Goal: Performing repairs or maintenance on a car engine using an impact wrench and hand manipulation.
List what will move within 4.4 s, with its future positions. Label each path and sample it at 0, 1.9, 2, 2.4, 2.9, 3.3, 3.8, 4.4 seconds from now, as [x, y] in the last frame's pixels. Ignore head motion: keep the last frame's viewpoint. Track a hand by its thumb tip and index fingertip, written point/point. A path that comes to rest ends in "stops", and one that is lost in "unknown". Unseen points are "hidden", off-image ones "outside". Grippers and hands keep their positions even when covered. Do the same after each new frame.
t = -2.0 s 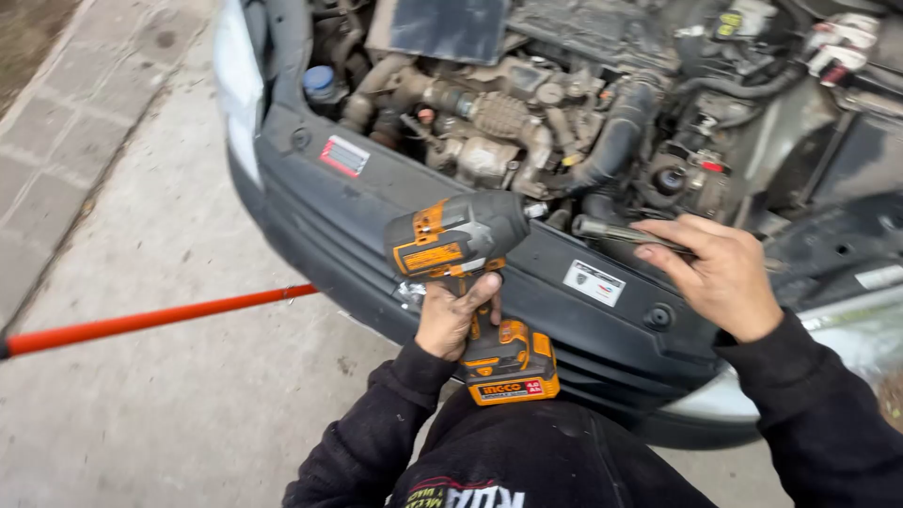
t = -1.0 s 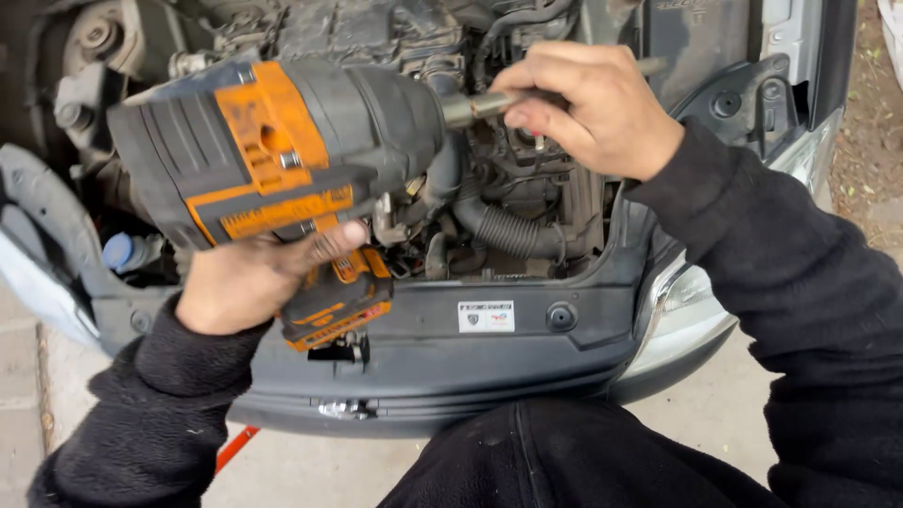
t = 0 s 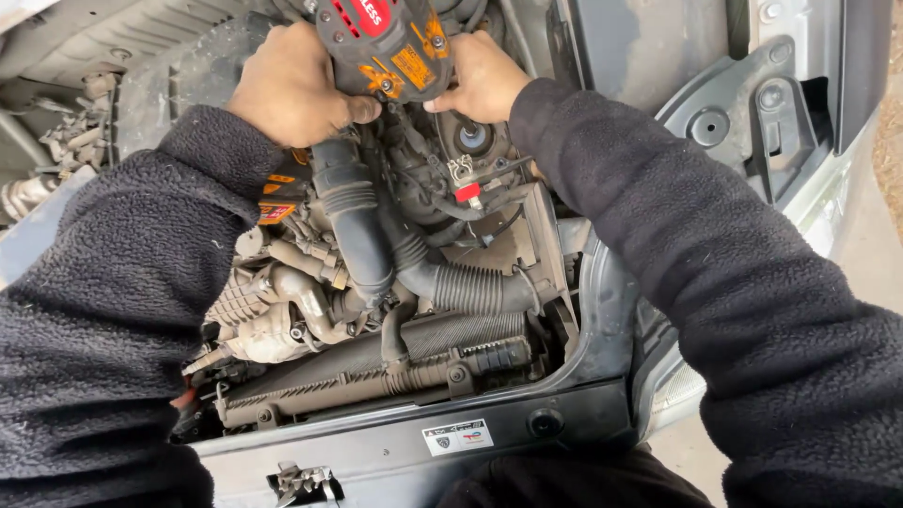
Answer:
orange and grey impact wrench: [384, 49] [410, 78] [405, 76] [392, 75] [305, 89] [260, 115] [92, 205] [132, 226]
long steel extension bar: hidden [463, 110] [457, 114] [436, 111] [394, 103] [379, 104] [283, 77] [316, 95]
left hand: [369, 116]/[352, 73] [383, 91]/[384, 91] [381, 96]/[367, 101] [377, 142]/[346, 113] [323, 155]/[324, 119] [294, 189]/[288, 149] [194, 246]/[162, 213] [211, 266]/[187, 237]

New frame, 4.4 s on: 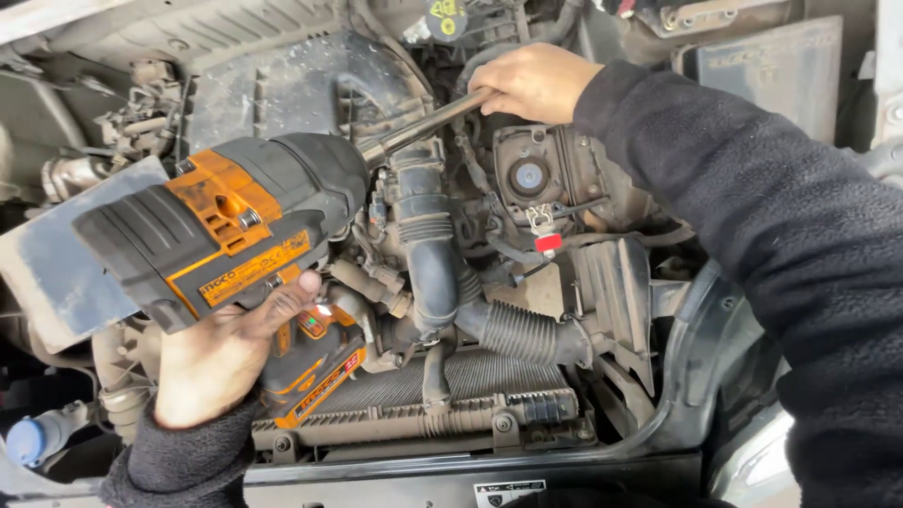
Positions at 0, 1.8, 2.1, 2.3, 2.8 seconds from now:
orange and grey impact wrench: [233, 229] [131, 317] [139, 328] [142, 334] [153, 320]
long steel extension bar: [430, 124] [257, 121] [292, 116] [330, 97] [425, 112]
left hand: [303, 283]/[283, 248] [235, 321]/[222, 277] [249, 332]/[240, 287] [257, 342]/[245, 293] [254, 424]/[246, 369]

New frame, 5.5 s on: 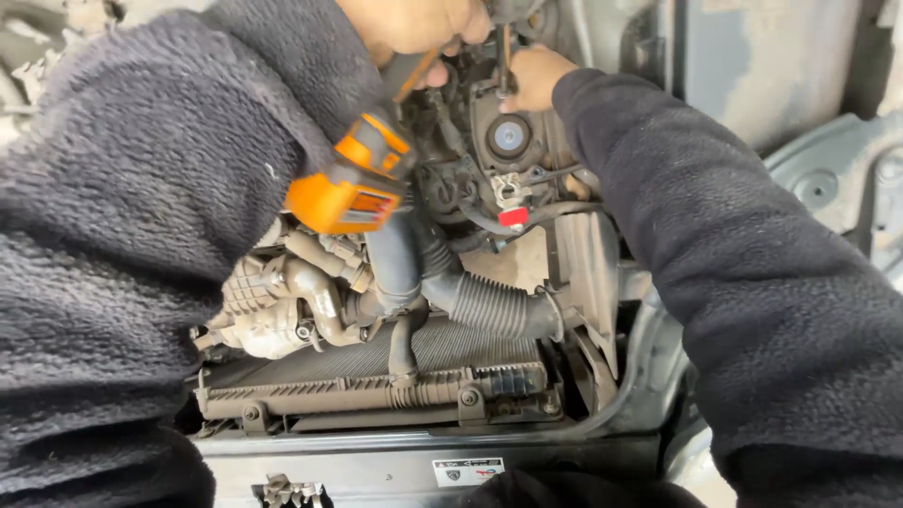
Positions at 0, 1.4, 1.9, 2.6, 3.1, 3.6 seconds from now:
orange and grey impact wrench: [423, 56] [176, 226] [59, 317] [384, 144] [455, 83] [432, 122]
long steel extension bar: [505, 59] [344, 142] [303, 135] hidden hidden hidden
left hand: [491, 12]/[471, 19] [236, 338]/[191, 262] [195, 354]/[178, 310] [391, 236]/[394, 170] [488, 180]/[507, 133] [438, 225]/[451, 202]

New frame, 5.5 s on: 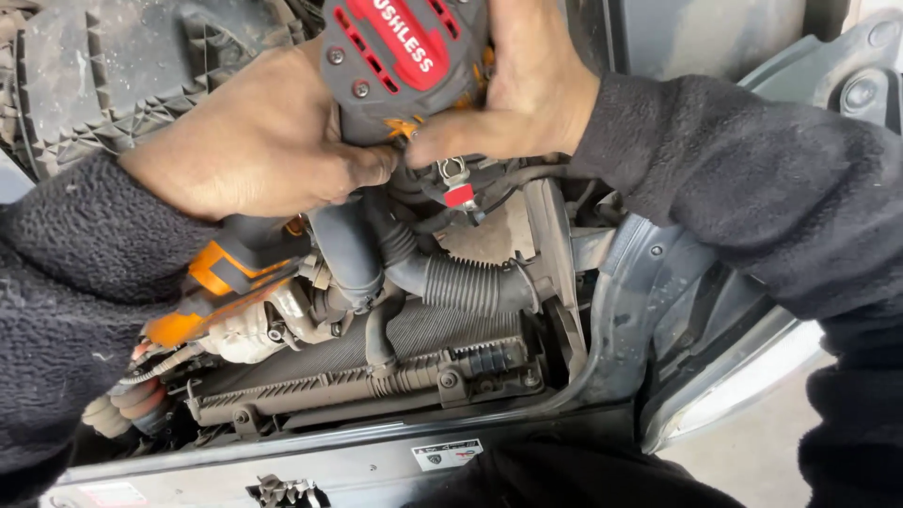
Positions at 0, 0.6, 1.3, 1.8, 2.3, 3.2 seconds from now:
orange and grey impact wrench: [409, 68] [342, 74] [262, 34] outside [89, 422] [146, 370]
long steel extension bar: hidden hidden hidden [133, 117] [219, 132] [253, 141]
round blue-grey mount washer: [447, 98] [447, 98] [447, 98] [447, 98] [447, 98] [459, 56]
left hand: [381, 173]/[408, 95] [368, 182]/[350, 156] [315, 166]/[271, 80] [113, 470]/[90, 390] [182, 444]/[195, 361] [204, 403]/[262, 335]

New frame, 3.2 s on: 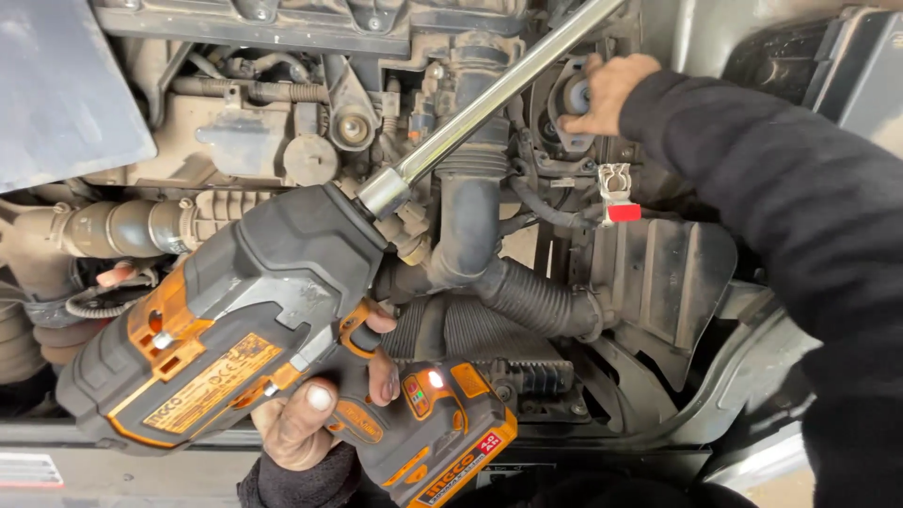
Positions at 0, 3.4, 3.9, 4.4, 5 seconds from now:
orange and grey impact wrench: [226, 325] hidden hidden outside outside

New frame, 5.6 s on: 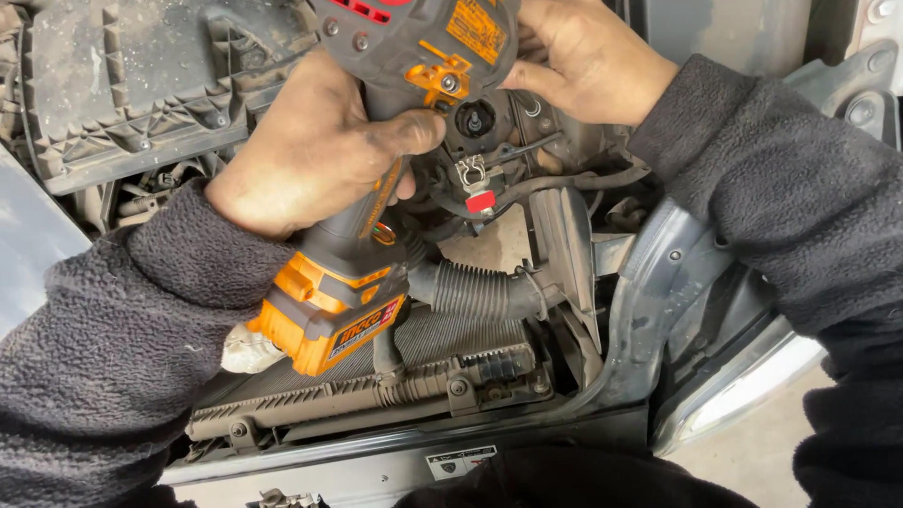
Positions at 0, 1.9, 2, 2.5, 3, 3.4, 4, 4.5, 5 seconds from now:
orange and grey impact wrench: [420, 49] [360, 68] [320, 106] [159, 357] [167, 368] [188, 356] [195, 351] [192, 344] [199, 345]
long steel extension bar: hidden hidden [510, 96] [296, 146] [268, 179] [290, 174] [317, 160] [316, 143] [333, 153]
deep steel socket: hidden hidden hidden [358, 21] hidden hidden hidden hidden outside
left hand: [439, 129]/[446, 73] [392, 181]/[387, 75] [371, 219]/[366, 124] [228, 390]/[253, 337] [211, 404]/[275, 350] [221, 394]/[288, 351] [232, 390]/[291, 347] [228, 384]/[282, 338] [232, 383]/[284, 335]
right hand: [497, 82]/[475, 40] [520, 108]/[478, 22] [507, 65]/[479, 22] [555, 99]/[553, 98] [554, 105]/[561, 103] [549, 98]/[555, 93] [539, 53]/[544, 45] [551, 53]/[551, 48] [539, 56]/[544, 56]

